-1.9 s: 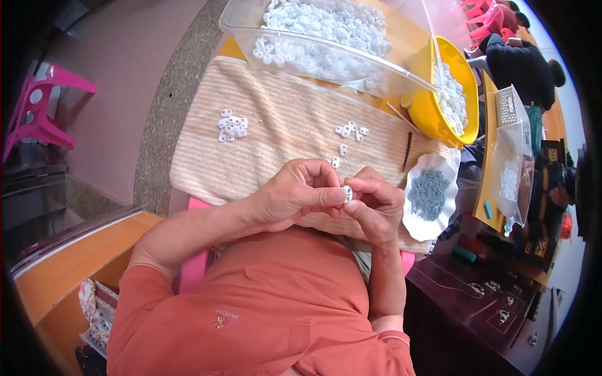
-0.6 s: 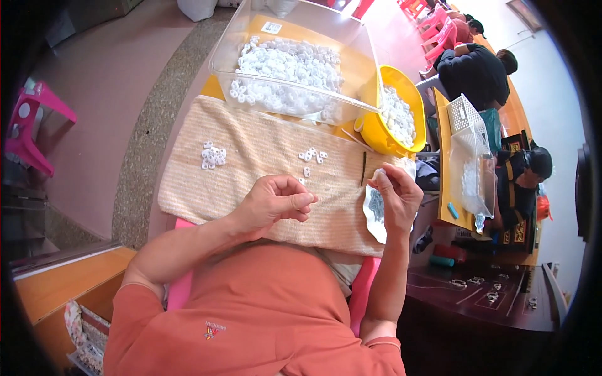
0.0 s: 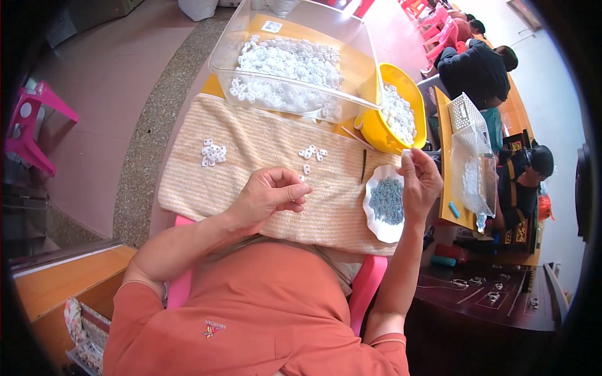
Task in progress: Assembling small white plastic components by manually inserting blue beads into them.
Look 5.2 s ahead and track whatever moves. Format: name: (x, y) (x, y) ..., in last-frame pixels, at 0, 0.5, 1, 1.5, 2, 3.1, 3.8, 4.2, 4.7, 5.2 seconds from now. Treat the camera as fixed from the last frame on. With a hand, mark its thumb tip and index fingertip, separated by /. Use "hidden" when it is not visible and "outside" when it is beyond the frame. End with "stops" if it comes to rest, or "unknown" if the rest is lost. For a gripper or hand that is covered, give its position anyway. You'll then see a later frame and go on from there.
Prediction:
left hand: (303, 187)/(304, 189) (299, 178)/(297, 179) (293, 170)/(292, 171) (291, 168)/(292, 170) (293, 169)/(290, 170) (294, 169)/(291, 170) (294, 169)/(292, 171) (297, 171)/(300, 171) (296, 175)/(298, 173) (298, 183)/(302, 176)
right hand: (408, 156)/(411, 147) (391, 140)/(393, 135) (332, 160)/(330, 148) (317, 159)/(314, 150) (315, 161)/(313, 151) (307, 153)/(310, 151) (316, 159)/(316, 158) (306, 177)/(305, 168) (331, 204)/(334, 194) (383, 221)/(386, 215)

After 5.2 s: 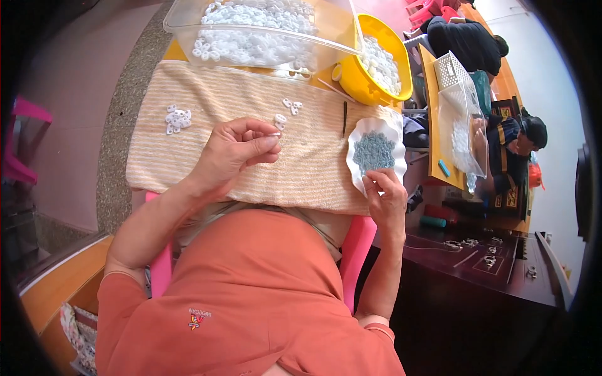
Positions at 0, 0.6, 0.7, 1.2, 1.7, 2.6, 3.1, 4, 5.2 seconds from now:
white two-hole plastic insert: (278, 134) (284, 145) (284, 146) hidden hidden hidden hidden hidden hidden
tiny blue bead: hidden hidden hidden hidden hidden hidden (317, 178) (298, 170) hidden
left hand: (270, 139)/(274, 132) (275, 148)/(281, 139) (275, 149)/(280, 143) (279, 152)/(278, 150) unknown
right hand: (369, 179)/(372, 172) (365, 181)/(365, 176) (365, 181)/(367, 176) (360, 183)/(365, 176) (355, 186)/(361, 181) (366, 181)/(369, 180) (323, 177)/(323, 176) (303, 168)/(298, 172) (353, 159)/(354, 157)

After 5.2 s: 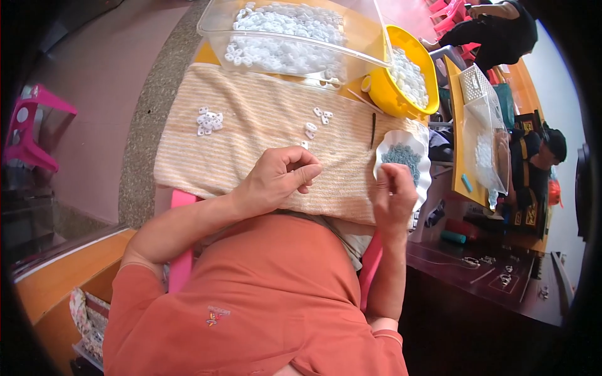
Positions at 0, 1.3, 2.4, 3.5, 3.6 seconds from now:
left hand: (318, 168)/(318, 173) (336, 145)/(334, 145) (335, 155)/(334, 159) (327, 153)/(332, 149) (327, 153)/(332, 149)
right hand: (380, 171)/(382, 169) (350, 145)/(344, 149) (348, 167)/(349, 156) (341, 156)/(336, 153) (342, 155)/(336, 154)

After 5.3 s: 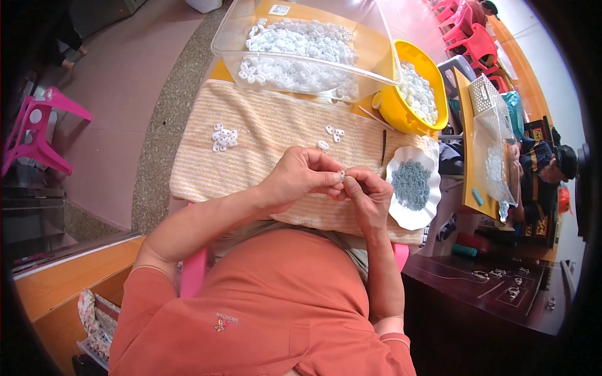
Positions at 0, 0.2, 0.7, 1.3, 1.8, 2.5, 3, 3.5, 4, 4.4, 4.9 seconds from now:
white oval plastic housing: (323, 145) (323, 145) (323, 145) (323, 145) (323, 145) (334, 146) (341, 146) (337, 153) (339, 157) stops
white two-hole plastic insert: (342, 175) (345, 175) (345, 175) (334, 152) (318, 130) (317, 129) (321, 136) (330, 152) (330, 156) stops
left hand: (338, 175)/(341, 171) (339, 174)/(342, 171) (339, 175)/(342, 172) (328, 151)/(330, 149) (311, 129)/(314, 124) (310, 128)/(312, 124) (316, 134)/(317, 131) (326, 152)/(329, 147) (326, 155)/(330, 152) stops
right hand: (348, 177)/(342, 175) (351, 176)/(345, 175) (352, 178)/(350, 175) (364, 170)/(360, 169) (348, 145)/(347, 141) (329, 153)/(330, 148) (344, 155)/(347, 149) (341, 163)/(341, 155) (340, 165)/(338, 147) stops

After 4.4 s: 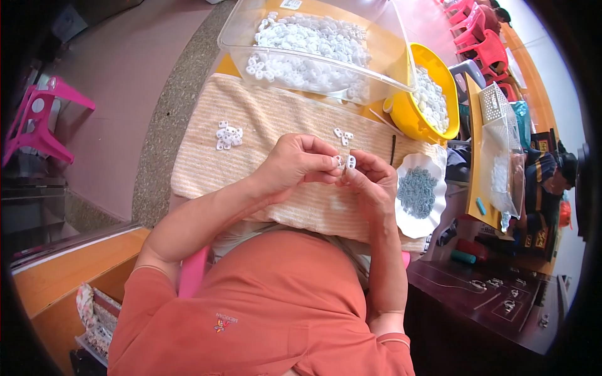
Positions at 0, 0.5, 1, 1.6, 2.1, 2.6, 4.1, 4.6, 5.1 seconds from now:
white oval plastic housing: (351, 163) (351, 164) (347, 167) (353, 171) (356, 178) (355, 187) (353, 165) (352, 170) (351, 171)
white two-hole plastic insert: (338, 161) (339, 163) (342, 166) (346, 169) (349, 175) (347, 186) (343, 179) (342, 184) hidden
left hand: (334, 161)/(336, 156) (336, 163)/(339, 160) (337, 165)/(341, 162) (340, 167)/(343, 164) (344, 171)/(341, 172) (341, 182)/(339, 181) (338, 181)/(343, 175) (338, 182)/(333, 177) (341, 187)/(334, 179)
right hand: (350, 170)/(350, 152) (349, 172)/(350, 153) (346, 175)/(348, 154) (350, 180)/(352, 158) (351, 187)/(355, 163) (347, 199)/(352, 174) (341, 187)/(345, 177) (339, 197)/(345, 178) (337, 197)/(341, 173)

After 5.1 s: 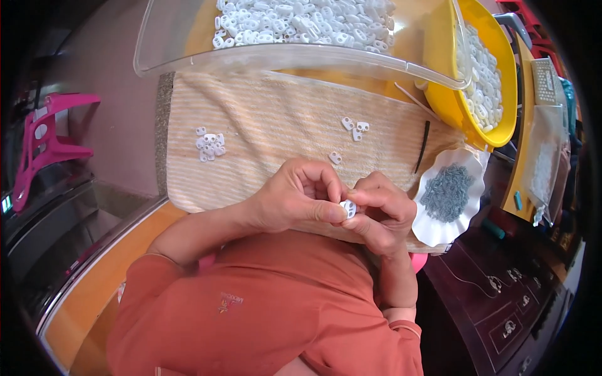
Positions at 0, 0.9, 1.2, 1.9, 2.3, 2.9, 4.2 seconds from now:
white oval plastic housing: (349, 210) (342, 215) (350, 208) (441, 185) (465, 176) (502, 172) hidden
left hand: (340, 217)/(332, 203) (333, 222)/(330, 205) (341, 211)/(338, 199) (339, 194)/(338, 191) (338, 190)/(335, 187) (332, 179)/(328, 177) (313, 133)/(309, 131)
right hand: (338, 219)/(344, 193) (340, 223)/(347, 200) (346, 217)/(356, 197) (430, 193)/(446, 181) (453, 184)/(469, 172) (489, 175)/(510, 174) (369, 144)/(368, 132)

